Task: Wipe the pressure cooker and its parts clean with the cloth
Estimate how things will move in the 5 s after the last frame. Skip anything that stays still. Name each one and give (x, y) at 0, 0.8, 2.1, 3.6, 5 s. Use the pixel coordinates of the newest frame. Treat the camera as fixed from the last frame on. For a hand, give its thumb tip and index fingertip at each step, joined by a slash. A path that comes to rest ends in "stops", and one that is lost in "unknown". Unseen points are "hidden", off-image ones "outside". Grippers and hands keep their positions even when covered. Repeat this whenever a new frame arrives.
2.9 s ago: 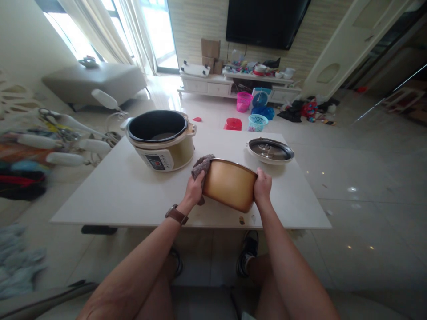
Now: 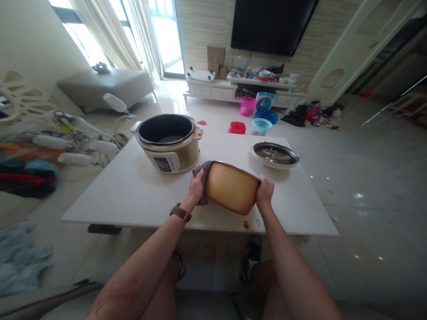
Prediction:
gold inner pot with black interior: (232, 188) (229, 189) (264, 190) (290, 198) (290, 198)
gray-brown cloth: (202, 176) (199, 182) (215, 185) (235, 184) (277, 158)
gold and white pressure cooker body: (169, 143) (169, 143) (169, 143) (172, 144) (191, 186)
left hand: (204, 168)/(209, 169) (200, 169)/(205, 172) (205, 171)/(215, 171) (183, 153)/(176, 145) (160, 175)/(150, 166)
right hand: (263, 173)/(263, 186) (248, 186)/(253, 199) (288, 194)/(286, 184) (241, 183)/(240, 179) (270, 156)/(276, 145)

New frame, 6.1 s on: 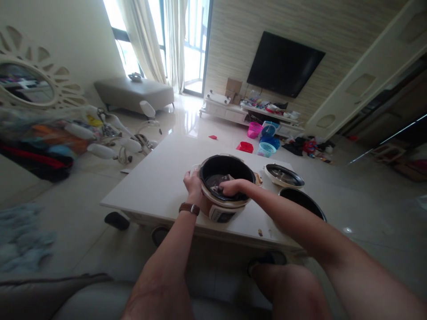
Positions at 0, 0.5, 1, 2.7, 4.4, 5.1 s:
gray-brown cloth: (219, 185) (236, 182) (213, 174) (236, 181) hidden (233, 186)
right hand: (223, 194)/(219, 193) (239, 190)/(235, 188) (207, 178)/(206, 175) (241, 179)/(237, 179) unknown

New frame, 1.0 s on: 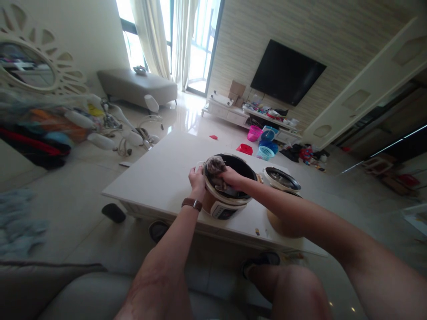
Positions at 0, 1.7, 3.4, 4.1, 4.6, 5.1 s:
gray-brown cloth: (218, 172) (238, 181) hidden (235, 185) (220, 170) (244, 176)
right hand: (212, 176)/(211, 172) (243, 179)/(239, 179) unknown

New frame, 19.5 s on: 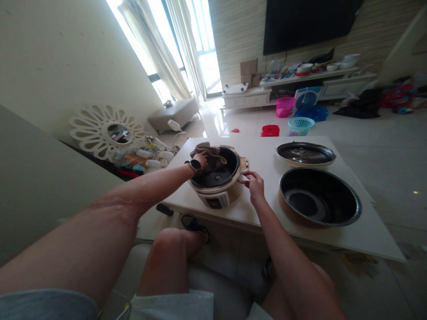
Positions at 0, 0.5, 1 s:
gray-brown cloth: (209, 156) (223, 170) (228, 164)
left hand: (212, 159)/(210, 157) (227, 163)/(225, 158) (231, 165)/(232, 163)

